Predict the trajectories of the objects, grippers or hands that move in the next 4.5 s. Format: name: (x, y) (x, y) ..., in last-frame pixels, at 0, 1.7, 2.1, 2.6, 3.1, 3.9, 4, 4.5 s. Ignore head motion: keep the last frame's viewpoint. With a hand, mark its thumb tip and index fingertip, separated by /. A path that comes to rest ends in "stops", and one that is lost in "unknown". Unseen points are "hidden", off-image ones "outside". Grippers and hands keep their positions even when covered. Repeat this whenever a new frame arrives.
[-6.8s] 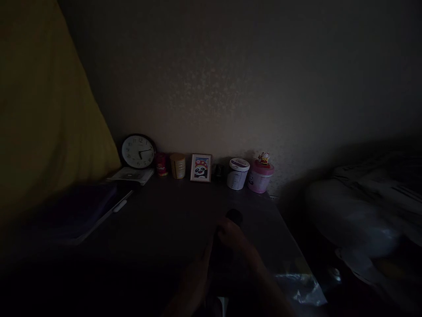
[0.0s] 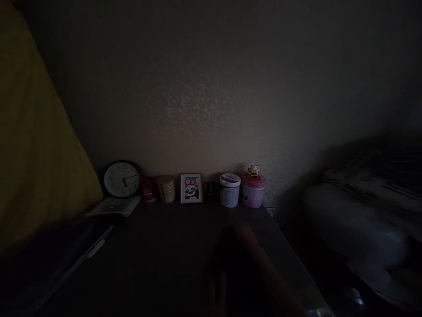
left hand: (211, 299)/(221, 277) (220, 301)/(226, 282) (212, 304)/(215, 282) (221, 297)/(230, 277) (220, 297)/(227, 277) (216, 308)/(220, 273) (214, 308)/(217, 273) (211, 312)/(214, 273)
right hand: (238, 231)/(231, 227) (216, 249)/(216, 240) (213, 252)/(212, 245) (215, 258)/(208, 255) (221, 263)/(214, 260) (264, 250)/(258, 245) (267, 262)/(260, 257) (253, 266)/(247, 258)

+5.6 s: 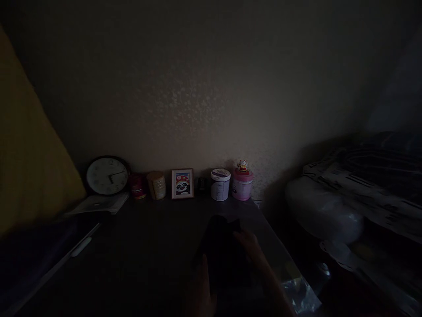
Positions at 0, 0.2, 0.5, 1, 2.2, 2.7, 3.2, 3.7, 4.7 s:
black folding umbrella: (225, 254) (223, 253) (221, 255) (220, 254) (219, 246) (220, 249) (222, 250) (222, 252) (218, 251)
right hand: (236, 232)/(235, 230) (223, 226)/(223, 226) (209, 230)/(212, 224) (207, 233)/(205, 231) (213, 231)/(207, 231) (235, 229)/(232, 226) (230, 190)/(231, 188) (237, 205)/(235, 204) (218, 220)/(218, 216)

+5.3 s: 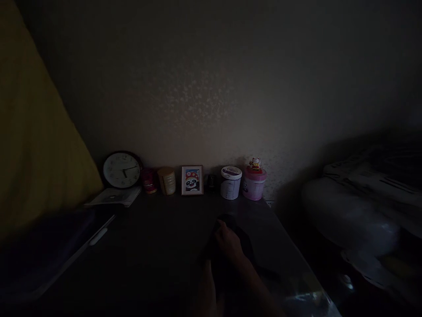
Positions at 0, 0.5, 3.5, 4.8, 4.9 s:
black folding umbrella: (228, 253) (229, 254) (237, 258) stops
left hand: (214, 290)/(208, 261) (216, 292)/(215, 253) (223, 284)/(213, 266) unknown
right hand: (220, 233)/(217, 221) (220, 241)/(214, 240) (262, 250)/(257, 250) (217, 238)/(215, 238) (216, 238)/(214, 241)

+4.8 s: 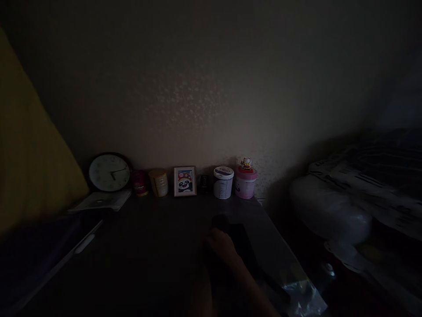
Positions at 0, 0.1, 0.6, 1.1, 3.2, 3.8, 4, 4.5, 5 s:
right hand: (210, 237)/(209, 237) (209, 237)/(208, 240) (213, 248)/(207, 250) (218, 219)/(213, 219) (208, 243)/(207, 247) (207, 249)/(205, 253) (213, 247)/(209, 252) (212, 224)/(210, 228) (240, 224)/(237, 223)

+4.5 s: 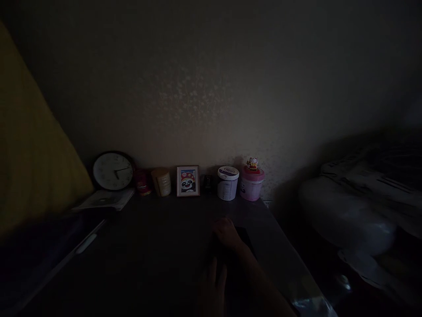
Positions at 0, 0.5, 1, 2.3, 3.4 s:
left hand: (213, 284)/(223, 264) (210, 290)/(219, 261) (216, 292)/(219, 261) (224, 287)/(218, 270) (222, 288)/(215, 271)
right hand: (216, 228)/(213, 232) (245, 229)/(242, 228) (250, 264)/(247, 251) (211, 254)/(207, 259) (223, 220)/(217, 219)

